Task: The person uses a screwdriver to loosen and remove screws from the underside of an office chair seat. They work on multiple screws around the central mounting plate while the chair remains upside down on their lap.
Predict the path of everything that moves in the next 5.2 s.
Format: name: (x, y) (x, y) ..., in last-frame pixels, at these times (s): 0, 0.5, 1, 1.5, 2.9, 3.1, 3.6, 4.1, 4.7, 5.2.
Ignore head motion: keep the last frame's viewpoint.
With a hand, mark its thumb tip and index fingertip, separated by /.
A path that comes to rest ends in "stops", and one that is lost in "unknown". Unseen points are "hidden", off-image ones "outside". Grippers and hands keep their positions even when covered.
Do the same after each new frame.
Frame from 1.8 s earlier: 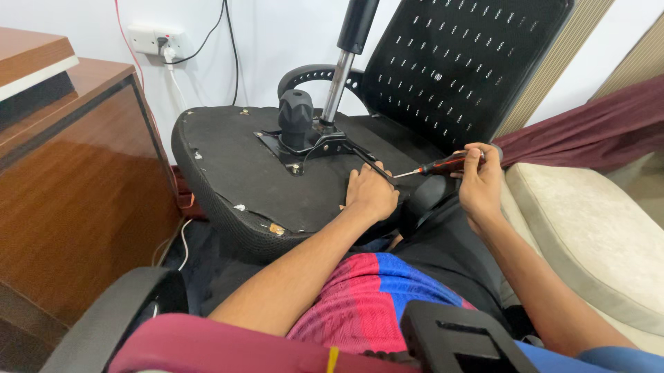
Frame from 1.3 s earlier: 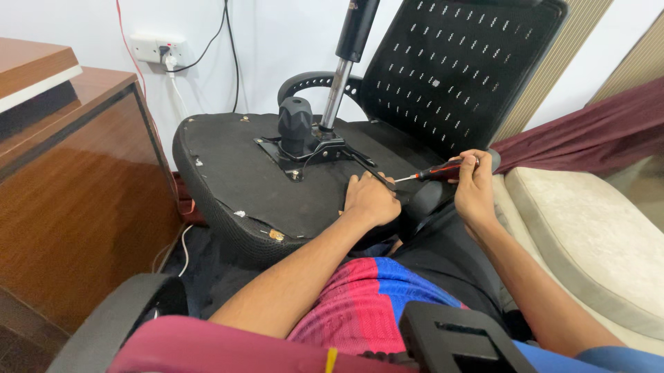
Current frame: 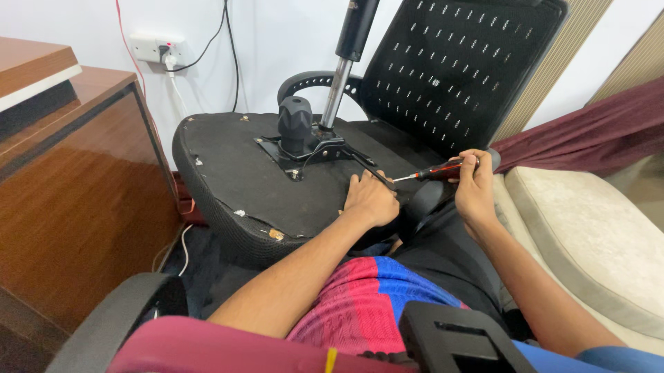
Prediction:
screwdriver with dark red handle: (440, 171) (440, 170) (459, 175) (445, 172) (439, 170) stops
right hand: (471, 155)/(462, 155) (476, 152)/(471, 150) (513, 155)/(505, 159) (477, 150)/(487, 142) (447, 160)/(480, 135) (450, 160)/(484, 136) (443, 153)/(476, 131) (461, 153)/(481, 126) stops

